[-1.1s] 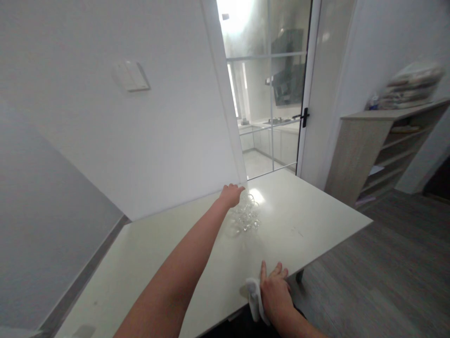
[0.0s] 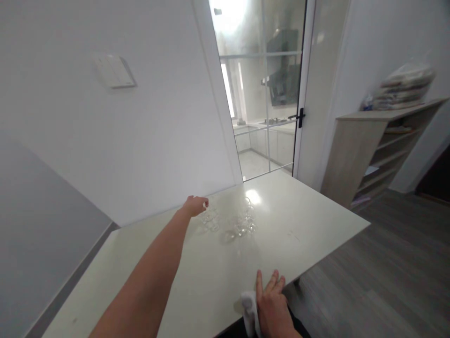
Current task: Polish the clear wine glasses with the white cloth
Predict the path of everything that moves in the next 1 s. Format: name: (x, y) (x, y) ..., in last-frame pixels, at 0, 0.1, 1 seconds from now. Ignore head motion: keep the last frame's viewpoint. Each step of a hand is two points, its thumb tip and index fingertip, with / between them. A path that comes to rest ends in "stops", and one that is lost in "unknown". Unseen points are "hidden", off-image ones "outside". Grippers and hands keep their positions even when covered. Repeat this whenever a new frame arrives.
clear wine glass: (209, 217) (199, 220) (161, 244)
left hand: (204, 209)/(207, 207) (194, 213)/(196, 212) (146, 243)/(153, 242)

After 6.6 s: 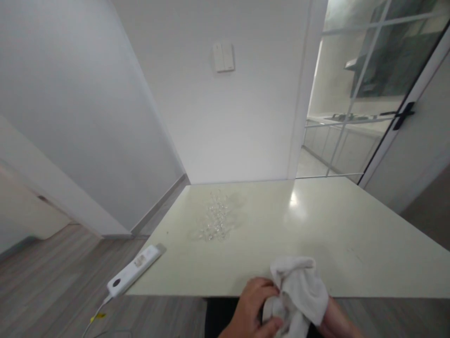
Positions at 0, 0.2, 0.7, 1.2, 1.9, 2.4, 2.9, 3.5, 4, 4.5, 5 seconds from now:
white cloth: (297, 293) (303, 289) (291, 266) (286, 260) (280, 254) (277, 254) (278, 259) (271, 259) stops
clear wine glass: (221, 224) (221, 224) (221, 224) (221, 224) (223, 226) (254, 236) (273, 246) (262, 252) stops
left hand: (275, 322)/(275, 287) (297, 322)/(284, 267) (295, 293)/(294, 285) (238, 247)/(230, 242) (231, 232)/(221, 231) (255, 243)/(253, 239) (264, 253)/(266, 243) (241, 234)/(249, 240) (247, 237)/(252, 241) (249, 239)/(249, 247) (247, 243)/(249, 252)
right hand: (304, 283)/(287, 285) (306, 269)/(284, 271) (295, 265)/(285, 262) unknown

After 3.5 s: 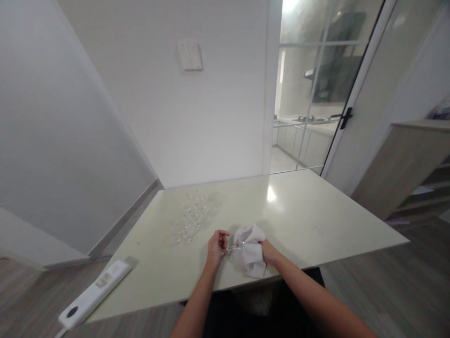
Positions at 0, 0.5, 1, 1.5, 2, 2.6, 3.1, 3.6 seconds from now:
left hand: (220, 231)/(229, 236) (226, 232)/(232, 236) (228, 235)/(229, 243) (227, 239)/(229, 247) (226, 235)/(229, 243) (228, 235)/(230, 240) (229, 235)/(230, 237) (228, 238)/(231, 241)
right hand: (251, 241)/(249, 238) (246, 251)/(245, 238) (250, 242)/(248, 239) (251, 240)/(248, 234) (245, 247)/(245, 236) (246, 248)/(244, 235) (247, 243)/(244, 231) unknown

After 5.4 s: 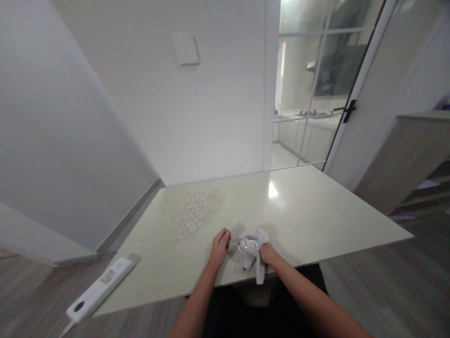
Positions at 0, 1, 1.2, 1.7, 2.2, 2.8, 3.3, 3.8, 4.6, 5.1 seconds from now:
white cloth: (253, 253) (253, 253) (252, 254) (254, 255) (253, 255) (251, 243) (248, 249) (251, 244) (249, 241) (253, 237)
clear wine glass: (246, 245) (246, 244) (245, 246) (248, 245) (248, 244) (242, 237) (240, 241) (243, 237) (243, 235) (244, 233)
right hand: (248, 247)/(244, 247) (250, 244)/(244, 240) (247, 245)/(241, 239) (252, 244)/(244, 241) (249, 244)/(243, 244) (259, 231)/(251, 231) (251, 246)/(244, 234) (252, 236)/(247, 232) (247, 241)/(244, 235) (252, 236)/(249, 230)

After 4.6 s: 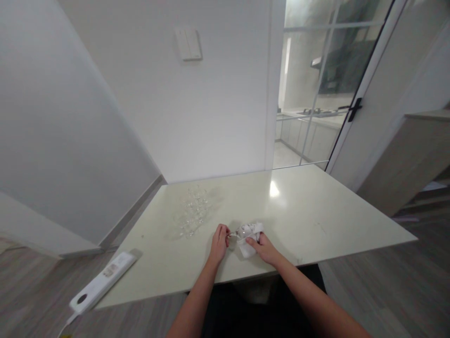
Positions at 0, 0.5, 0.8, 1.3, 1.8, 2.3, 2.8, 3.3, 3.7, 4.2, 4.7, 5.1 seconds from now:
white cloth: (249, 238) (254, 235) (255, 234) (257, 240) (260, 238) (273, 218) (250, 248) (253, 253) (254, 267) (266, 283) (276, 262) (272, 226)
clear wine glass: (243, 233) (244, 230) (231, 223) (255, 224) (258, 222) (244, 234) (241, 242) (246, 245) (253, 253) (272, 268) (265, 256) (273, 209)
left hand: (226, 227)/(229, 234) (226, 227)/(229, 232) (214, 225)/(221, 228) (257, 242)/(250, 239) (255, 235)/(248, 222) (241, 231)/(231, 218) (241, 234)/(234, 224) (246, 241)/(239, 227) (249, 250)/(245, 232) (283, 290)/(276, 250) (273, 271)/(259, 237) (262, 264)/(255, 241)
right hand: (247, 239)/(244, 232) (252, 234)/(249, 228) (254, 231)/(250, 227) (261, 226)/(249, 226) (256, 229)/(251, 227) (278, 215)/(268, 212) (247, 254)/(243, 246) (251, 256)/(249, 253) (260, 259)/(256, 254) (270, 261)/(263, 255) (263, 273)/(264, 247) (266, 214)/(268, 210)

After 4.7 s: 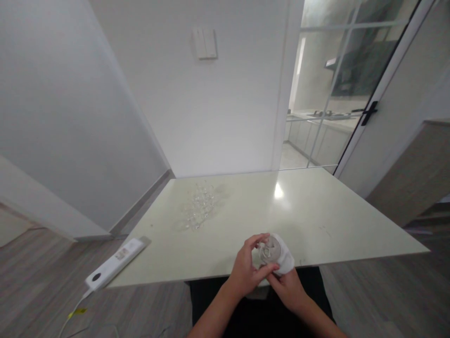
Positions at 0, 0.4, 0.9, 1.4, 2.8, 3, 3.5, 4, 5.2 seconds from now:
white cloth: (278, 260) (276, 225) (271, 206) (261, 215) (276, 199) (277, 199) (281, 201) hidden (255, 235)
clear wine glass: (269, 252) (279, 208) (279, 196) (261, 211) (277, 192) stops
left hand: (275, 268)/(263, 234) (264, 261)/(258, 238) (262, 257)/(254, 234) (271, 233)/(256, 214) (260, 247)/(259, 234) (260, 248)/(260, 235) (260, 249)/(260, 237) (261, 248)/(260, 236) (202, 222)/(178, 221)
right hand: (265, 269)/(268, 245) (271, 213)/(273, 209) (278, 193)/(275, 195) (267, 202)/(261, 204) (273, 190)/(276, 191) (273, 192)/(276, 191) (285, 191)/(284, 191) unknown

